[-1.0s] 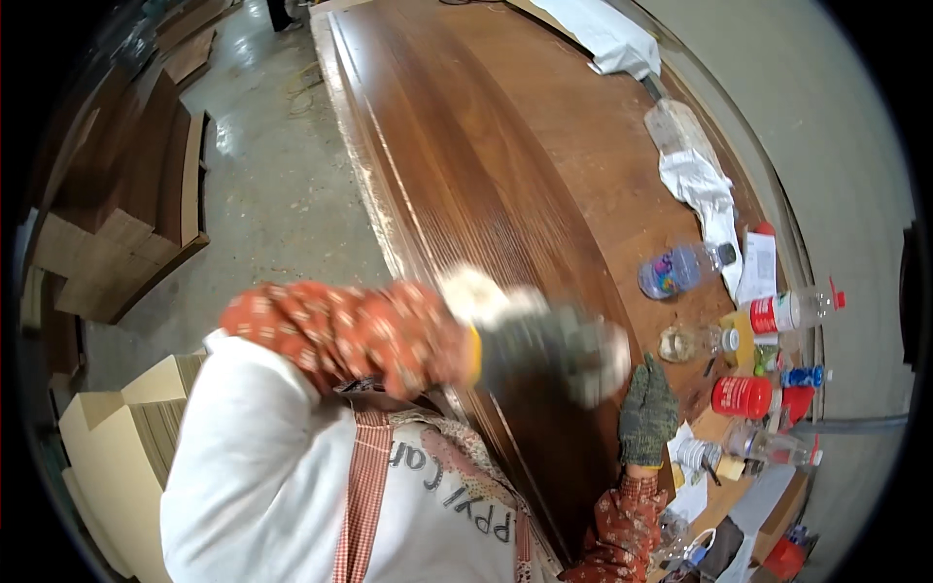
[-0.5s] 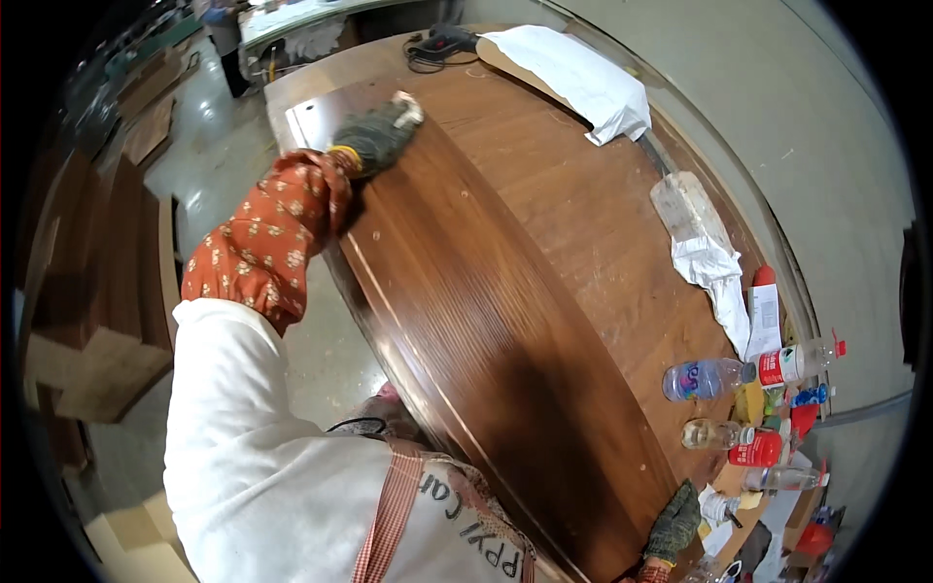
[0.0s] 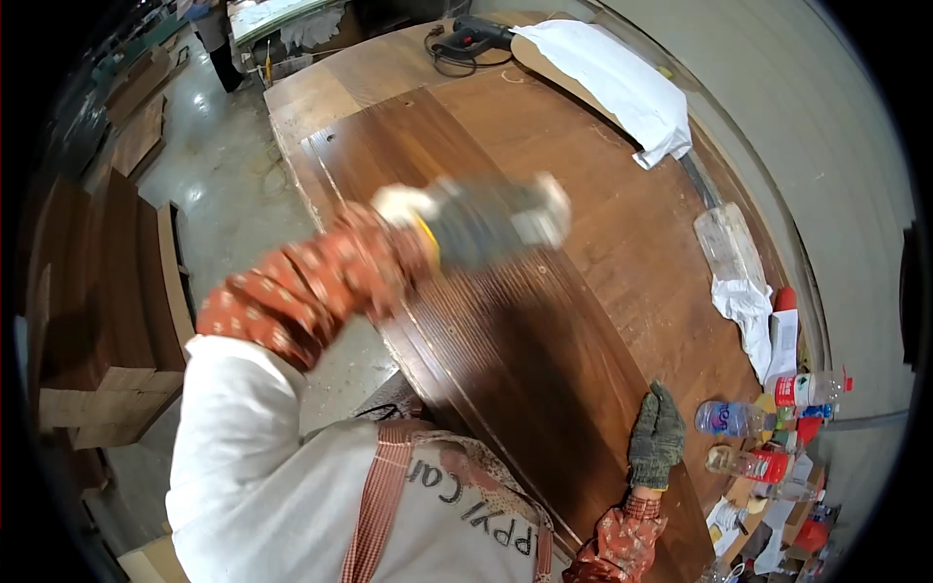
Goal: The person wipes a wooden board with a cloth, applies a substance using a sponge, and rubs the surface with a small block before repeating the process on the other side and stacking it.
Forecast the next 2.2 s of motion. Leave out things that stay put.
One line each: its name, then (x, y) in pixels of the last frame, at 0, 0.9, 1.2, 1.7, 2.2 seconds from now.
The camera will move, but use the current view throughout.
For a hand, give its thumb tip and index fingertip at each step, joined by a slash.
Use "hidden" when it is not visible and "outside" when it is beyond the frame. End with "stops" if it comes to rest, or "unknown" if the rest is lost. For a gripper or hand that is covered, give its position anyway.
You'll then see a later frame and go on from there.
white wiping cloth: (466, 207) (368, 97) (524, 352) (679, 546) (647, 554)
long brown wooden board: (518, 335) (490, 356) stops
left hand: (519, 241)/(530, 222) (381, 127)/(389, 107) (575, 299)/(615, 274) (607, 343)/(612, 328) (582, 308)/(595, 304)
right hand: (648, 397)/(653, 383) (648, 388)/(663, 377) (538, 321)/(584, 283) (681, 548)/(690, 542) (660, 564)/(674, 553)

